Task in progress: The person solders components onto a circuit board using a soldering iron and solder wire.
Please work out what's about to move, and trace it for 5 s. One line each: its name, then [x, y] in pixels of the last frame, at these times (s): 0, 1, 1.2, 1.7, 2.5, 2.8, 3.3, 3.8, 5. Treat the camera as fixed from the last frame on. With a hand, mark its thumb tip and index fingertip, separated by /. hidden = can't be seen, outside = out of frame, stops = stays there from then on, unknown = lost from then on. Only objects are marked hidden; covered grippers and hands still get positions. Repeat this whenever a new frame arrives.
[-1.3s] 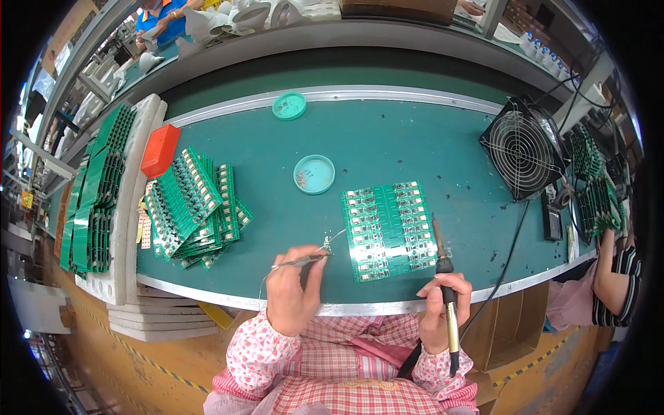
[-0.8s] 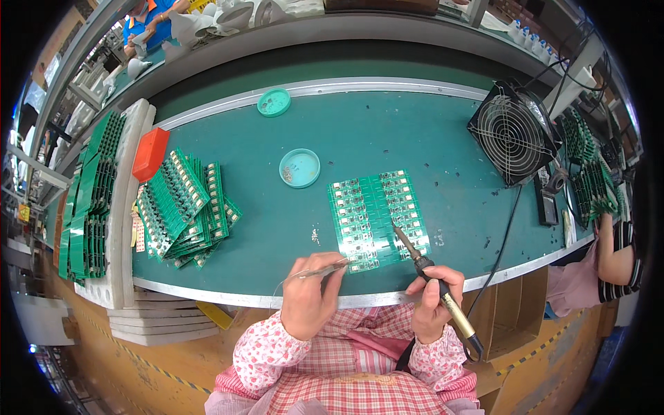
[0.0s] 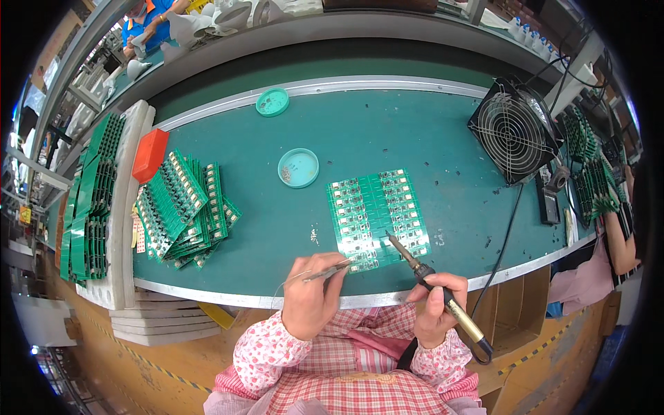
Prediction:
soldering iron: [435, 285] [430, 303] [419, 301] [414, 299] [406, 307] [413, 303] [420, 299] [430, 291] [429, 298]
metal tweezers: [328, 271] [329, 270] [329, 271] [332, 271] [335, 271] [336, 269] [336, 269] [285, 252] [313, 276]
solder wire: [307, 273] [308, 272] [308, 272] [309, 272] [311, 271] [312, 271] [312, 271] [281, 251] [300, 277]
left hand: [339, 271]/[341, 262] [340, 271]/[341, 260] [340, 271]/[341, 260] [341, 272]/[343, 261] [344, 272]/[346, 261] [344, 271]/[347, 261] [343, 272]/[346, 262] [303, 254]/[301, 247] [330, 275]/[331, 268]
right hand: [432, 292]/[430, 278] [431, 317]/[428, 297] [414, 299]/[409, 294] [405, 296]/[403, 293] [391, 305]/[397, 297] [405, 302]/[407, 296] [417, 297]/[414, 291] [433, 291]/[426, 281] [432, 297]/[426, 288]

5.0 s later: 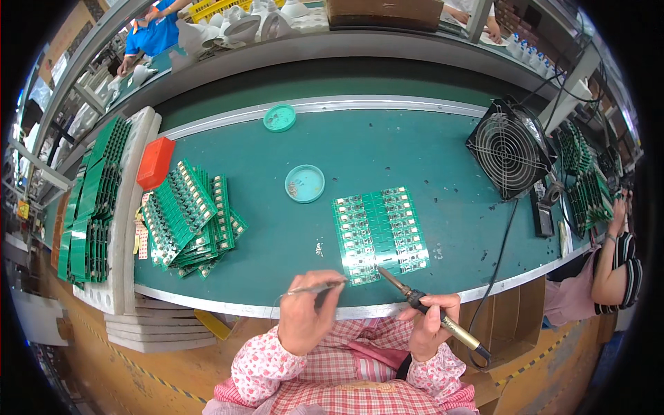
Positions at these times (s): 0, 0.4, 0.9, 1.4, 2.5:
soldering iron: [428, 308] [427, 310] [430, 315] [434, 327] [405, 328]
metal tweezers: [317, 287] [331, 293] stops
left hand: [334, 287]/[335, 280] [344, 294]/[345, 283] stops
right hand: [432, 307]/[426, 299] [429, 311]/[423, 302] [434, 320]/[428, 307] [436, 342]/[434, 318] [395, 332]/[397, 322]

